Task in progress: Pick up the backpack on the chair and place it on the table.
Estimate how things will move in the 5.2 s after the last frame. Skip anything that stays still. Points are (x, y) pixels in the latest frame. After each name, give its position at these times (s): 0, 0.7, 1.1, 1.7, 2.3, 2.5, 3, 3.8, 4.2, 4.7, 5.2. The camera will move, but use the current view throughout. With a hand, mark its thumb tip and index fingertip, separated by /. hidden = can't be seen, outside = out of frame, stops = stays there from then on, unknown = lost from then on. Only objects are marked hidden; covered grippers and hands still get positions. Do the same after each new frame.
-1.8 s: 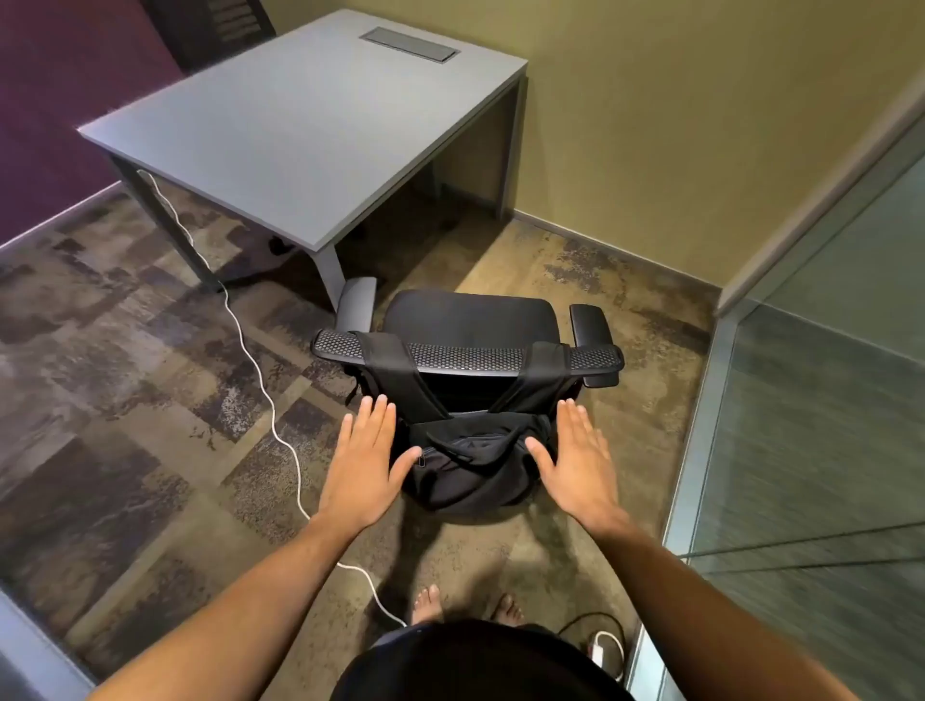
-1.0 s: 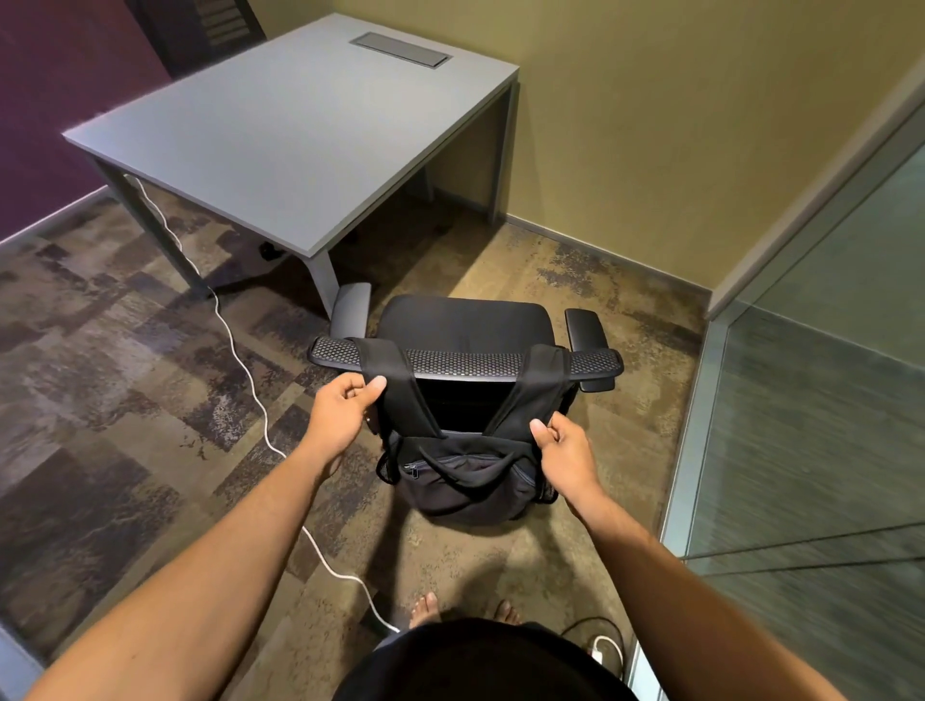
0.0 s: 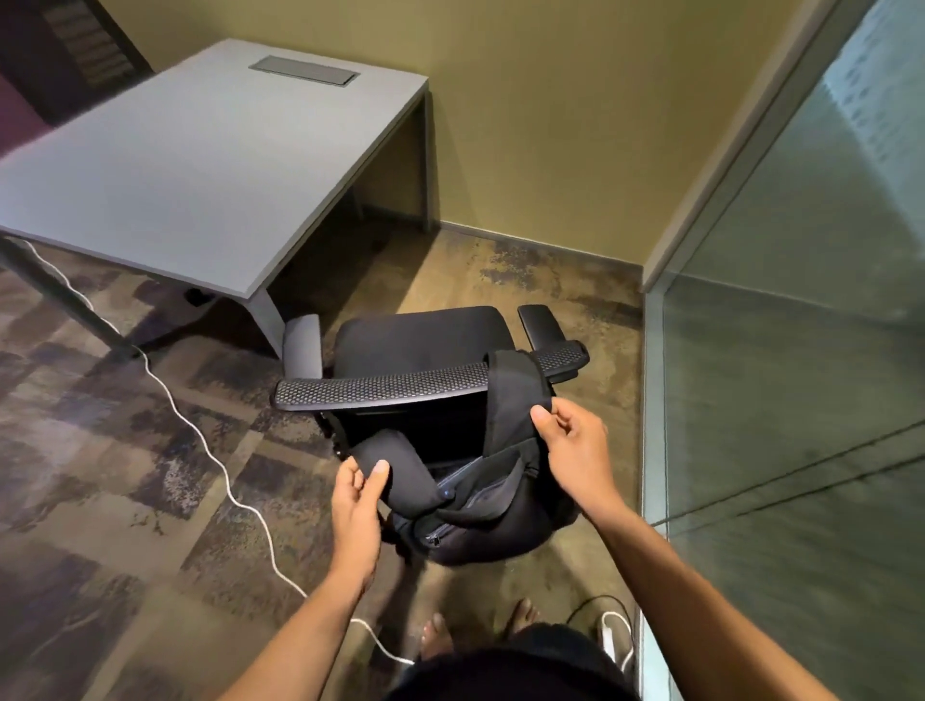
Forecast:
black backpack: (480, 506) (653, 447) (746, 392) (745, 223) (680, 179) (678, 167) (675, 127) (611, 79) (557, 47) (506, 11) outside
left hand: (385, 469)/(384, 467) (564, 445)/(577, 434) (677, 353)/(695, 339) (720, 173)/(751, 152) (644, 146)/(657, 128) (635, 140)/(646, 123) (631, 118)/(633, 108) (567, 71)/(572, 52) (517, 46)/(519, 28) (463, 4)/outside outside
right hand: (535, 407)/(552, 435) (722, 362)/(745, 395) (838, 303)/(856, 337) (861, 175)/(799, 216) (736, 141)/(729, 144) (727, 118)/(721, 123) (716, 81)/(704, 95) (626, 34)/(624, 38) (570, 3)/(566, 10) outside outside

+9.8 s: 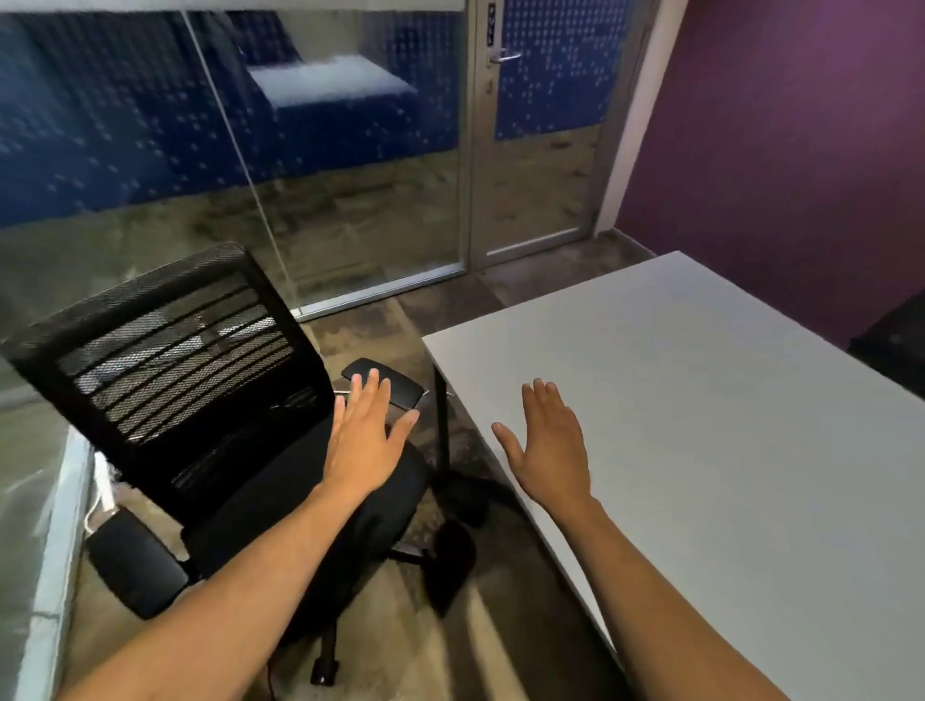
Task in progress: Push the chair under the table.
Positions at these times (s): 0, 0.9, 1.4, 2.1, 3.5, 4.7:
left hand: (411, 409)/(382, 374) outside outside outside outside outside
right hand: (494, 420)/(526, 382) (85, 505)/(110, 442) outside outside outside (21, 222)/(55, 205)

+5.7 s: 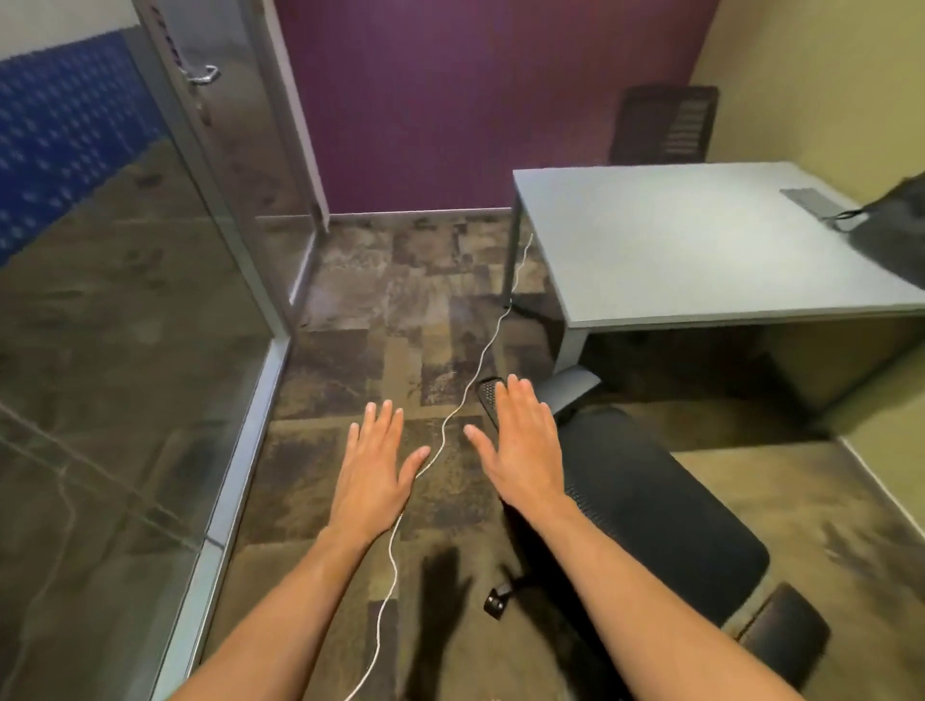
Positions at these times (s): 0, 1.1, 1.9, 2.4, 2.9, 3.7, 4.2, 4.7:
black mesh-back office chair: (614, 520) (629, 516) (692, 472) (752, 481) (849, 485) outside outside outside
left hand: (424, 446)/(396, 404) (549, 434)/(546, 435) (635, 450)/(611, 455) (673, 451)/(643, 458) (721, 446)/(693, 459) (785, 406)/(765, 428) (818, 370)/(795, 391) (848, 352)/(834, 372)
right hand: (469, 422)/(504, 381) (650, 537)/(663, 575) (770, 529)/(776, 575) (807, 529)/(818, 567) (875, 510)/(896, 557) outside outside outside

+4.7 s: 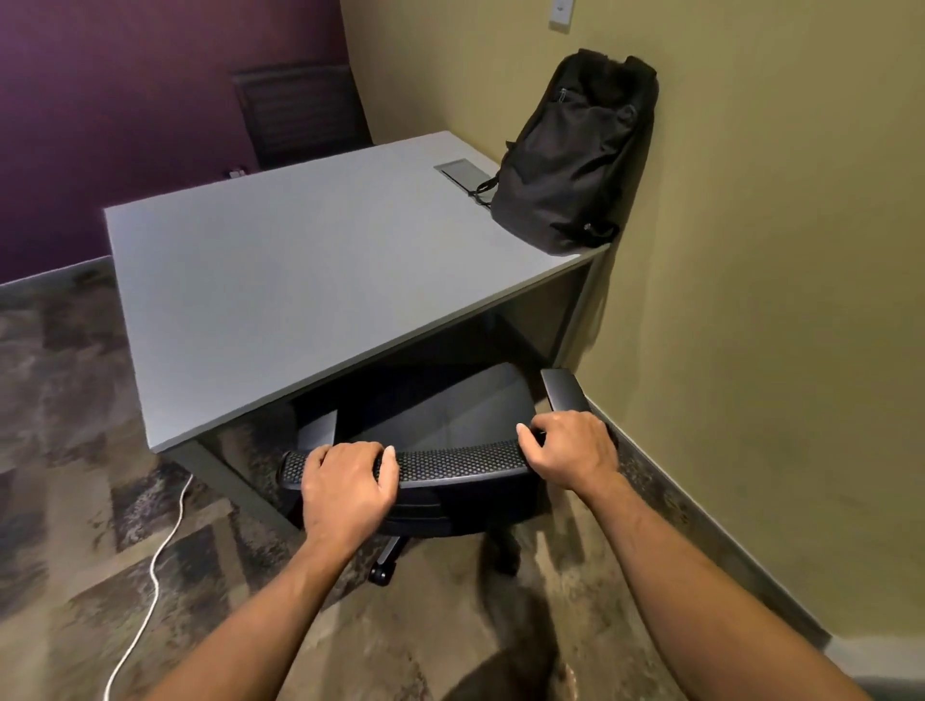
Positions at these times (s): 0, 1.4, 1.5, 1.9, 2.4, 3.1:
black mesh-back office chair: (441, 463) (520, 344) (519, 341) (519, 326) (517, 306) (506, 296)
left hand: (386, 449)/(380, 479) (491, 331)/(473, 357) (489, 326)/(472, 352) (488, 310)/(472, 336) (483, 291)/(473, 319) (460, 278)/(445, 306)
right hand: (520, 425)/(547, 444) (563, 287)/(588, 306) (561, 284)/(583, 301) (554, 269)/(574, 287) (544, 256)/(565, 273) (529, 250)/(543, 269)

